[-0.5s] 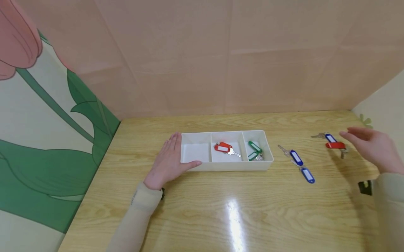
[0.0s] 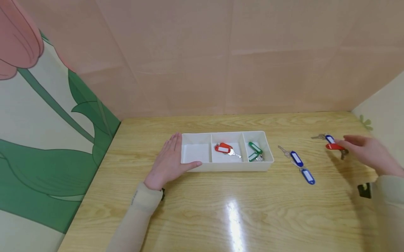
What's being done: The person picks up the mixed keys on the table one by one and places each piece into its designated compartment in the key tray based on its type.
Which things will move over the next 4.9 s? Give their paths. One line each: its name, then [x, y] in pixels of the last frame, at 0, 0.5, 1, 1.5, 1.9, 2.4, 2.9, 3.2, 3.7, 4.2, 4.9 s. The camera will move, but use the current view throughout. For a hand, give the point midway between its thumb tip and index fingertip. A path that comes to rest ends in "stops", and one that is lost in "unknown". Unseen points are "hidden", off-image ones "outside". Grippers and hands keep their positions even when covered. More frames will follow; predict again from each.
key with red tag: [336, 147] [332, 146] [329, 149] [323, 153] [323, 152] [325, 148] [325, 147] [324, 145] [319, 142] [316, 140] [309, 137]
right hand: [354, 138] [350, 142] [344, 144] [335, 151] [333, 153] [336, 148] [336, 146] [335, 144] [329, 141] [325, 139] [318, 136]

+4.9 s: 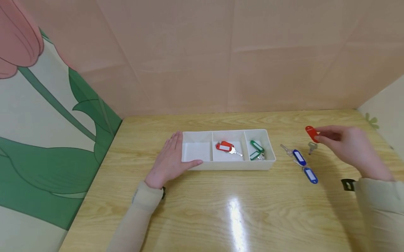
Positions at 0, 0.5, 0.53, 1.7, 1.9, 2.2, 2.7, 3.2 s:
key with red tag: [312, 135] [308, 134] [307, 134] [293, 133] [292, 134] [290, 134] [281, 133] [279, 134]
right hand: [322, 135] [317, 134] [317, 133] [304, 134] [303, 135] [301, 136] [294, 136] [291, 138]

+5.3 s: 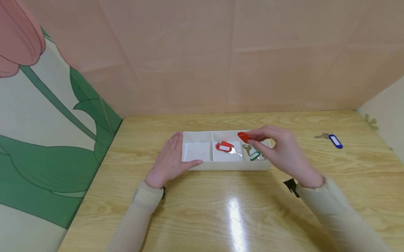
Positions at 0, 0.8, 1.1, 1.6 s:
key with red tag: hidden [236, 140] [225, 157] [225, 157]

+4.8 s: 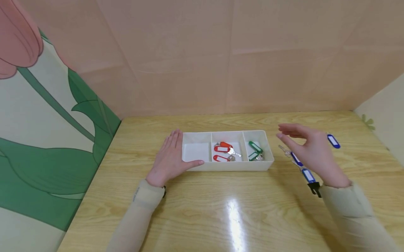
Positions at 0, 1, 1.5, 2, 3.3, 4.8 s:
right hand: [287, 132] [307, 130] [319, 128] [330, 124] [352, 119] [345, 134]

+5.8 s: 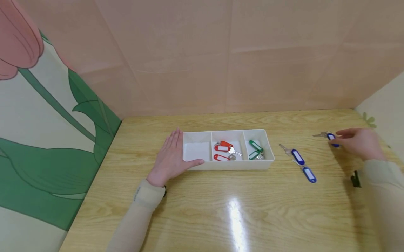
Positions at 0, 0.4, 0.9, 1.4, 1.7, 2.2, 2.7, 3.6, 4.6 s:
key with blue tag: [331, 138] [330, 138] [329, 138] [330, 138] [331, 137] [331, 138] [330, 131] [323, 126] [315, 130]
right hand: [343, 138] [343, 140] [344, 143] [346, 140] [346, 136] [344, 134] [344, 128] [336, 123] [328, 127]

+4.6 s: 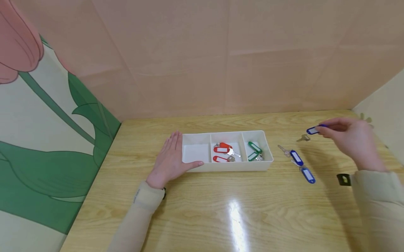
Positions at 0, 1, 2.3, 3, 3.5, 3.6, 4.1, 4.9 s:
key with blue tag: [312, 131] [302, 128] [295, 126] [290, 125] [282, 125] [280, 125] [272, 127] [255, 131]
right hand: [326, 127] [317, 124] [309, 122] [305, 120] [298, 121] [296, 121] [287, 124] [270, 129]

